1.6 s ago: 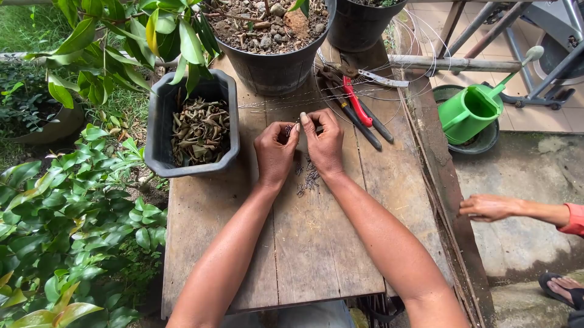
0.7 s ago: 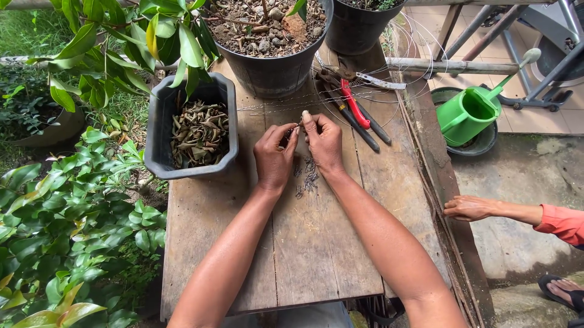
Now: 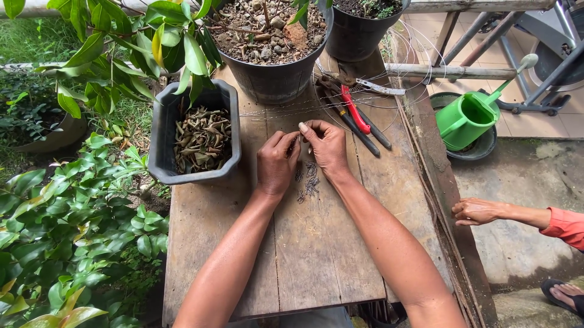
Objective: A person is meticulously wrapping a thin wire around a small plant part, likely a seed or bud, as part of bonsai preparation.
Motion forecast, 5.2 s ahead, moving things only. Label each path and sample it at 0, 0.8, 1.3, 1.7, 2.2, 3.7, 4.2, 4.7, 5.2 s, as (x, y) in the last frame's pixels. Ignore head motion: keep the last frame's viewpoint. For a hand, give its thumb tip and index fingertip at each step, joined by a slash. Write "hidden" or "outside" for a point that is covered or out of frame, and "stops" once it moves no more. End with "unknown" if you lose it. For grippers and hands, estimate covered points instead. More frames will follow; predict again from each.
left hand: (297, 140)/(301, 136) (299, 138)/(300, 135) (300, 142)/(300, 144) (296, 140)/(299, 144) (298, 141)/(299, 145) (291, 130)/(293, 134) stops
right hand: (301, 125)/(303, 129) (301, 124)/(304, 127) (302, 125)/(301, 126) (300, 124)/(306, 124) (311, 118)/(309, 130) (297, 130)/(300, 129) (294, 132)/(299, 130) (296, 128)/(301, 132) (303, 124)/(300, 131)

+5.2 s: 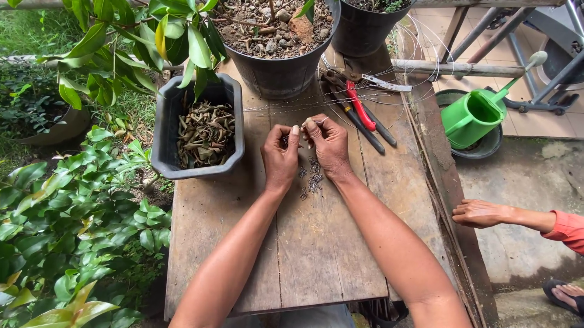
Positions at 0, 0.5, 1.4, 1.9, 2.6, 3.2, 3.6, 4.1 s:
right hand: (307, 119)/(304, 126) (313, 116)/(308, 121) (316, 113)/(315, 111) (304, 121)/(308, 123) (306, 119)/(303, 124) (298, 126)/(300, 128) (305, 122)/(304, 128) (290, 141)/(297, 132)

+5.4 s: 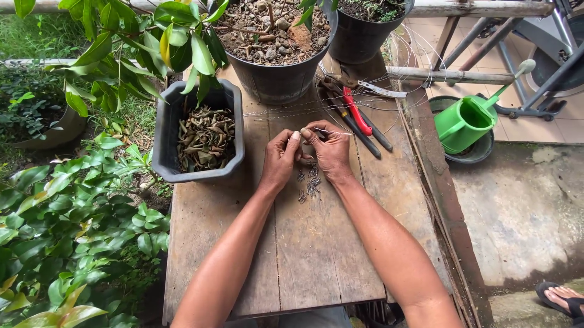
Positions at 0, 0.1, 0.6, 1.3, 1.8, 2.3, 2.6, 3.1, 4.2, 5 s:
left hand: (297, 133)/(303, 146) (296, 133)/(302, 148) (300, 135)/(303, 150) (298, 134)/(301, 148) (305, 137)/(308, 153) (307, 139)/(303, 156) (309, 143)/(304, 159) (305, 137)/(301, 158) stops
right hand: (302, 129)/(307, 129) (299, 132)/(304, 131) (303, 130)/(307, 130) (314, 123)/(314, 130) (303, 133)/(304, 137) (305, 129)/(306, 133) (308, 128)/(307, 131) (306, 126)/(306, 132) (305, 128)/(310, 126) (312, 121)/(312, 125)

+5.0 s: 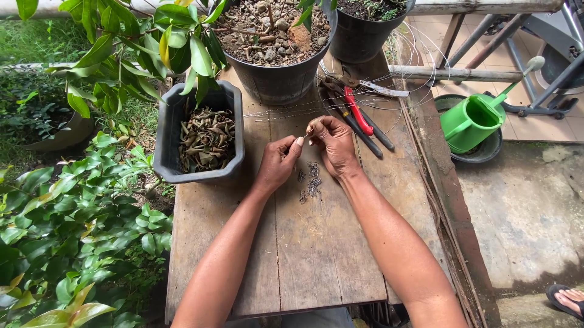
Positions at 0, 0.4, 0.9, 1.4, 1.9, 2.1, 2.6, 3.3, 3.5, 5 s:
left hand: (301, 136)/(299, 155) (302, 138)/(308, 145) (303, 137)/(302, 150) (299, 135)/(300, 149) (301, 140)/(303, 148) (303, 141)/(304, 151) (302, 137)/(307, 149) (300, 133)/(306, 142) (287, 130)/(298, 137) (295, 137)/(297, 139)
right hand: (313, 122)/(313, 126) (313, 119)/(312, 126) (312, 121)/(311, 128) (304, 127)/(306, 129) (306, 126)/(306, 130) (305, 126)/(305, 134) (304, 129)/(303, 138) (303, 130)/(303, 137) (316, 121)/(312, 125) (310, 121)/(309, 127)

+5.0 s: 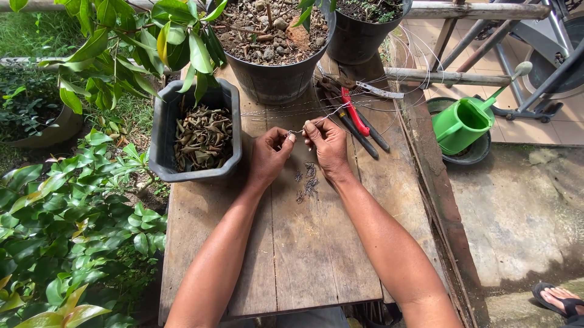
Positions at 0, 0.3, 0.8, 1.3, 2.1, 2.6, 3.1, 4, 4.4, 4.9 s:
thin kinked silver wire: (316, 124) (318, 123) (315, 124) (321, 122) (320, 123) (325, 124) (320, 128) (303, 129) (310, 121) (322, 115)
right hand: (307, 121)/(306, 127) (301, 122)/(300, 127) (302, 125)/(302, 131) (300, 126)/(302, 132) (295, 131)/(298, 134) (296, 130)/(301, 131) (297, 129)/(302, 130) (300, 125)/(302, 128) (304, 122)/(303, 133) (309, 120)/(303, 129)

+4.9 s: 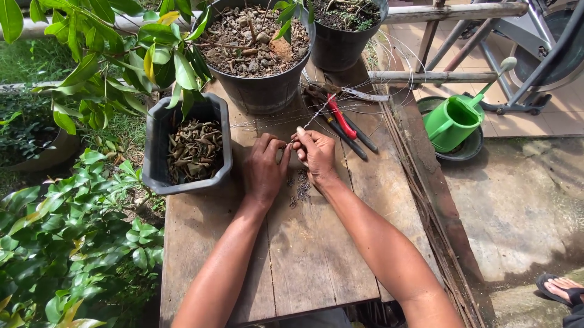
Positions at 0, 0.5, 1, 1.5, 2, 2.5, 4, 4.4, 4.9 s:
thin kinked silver wire: (310, 121) (304, 123) (305, 126) (309, 126) (308, 130) stops
right hand: (298, 128)/(293, 136) (287, 135)/(290, 138) (299, 127)/(294, 136) (307, 124)/(302, 134) (314, 121)/(306, 130) (315, 119)/(307, 129) (330, 111)/(324, 116) stops

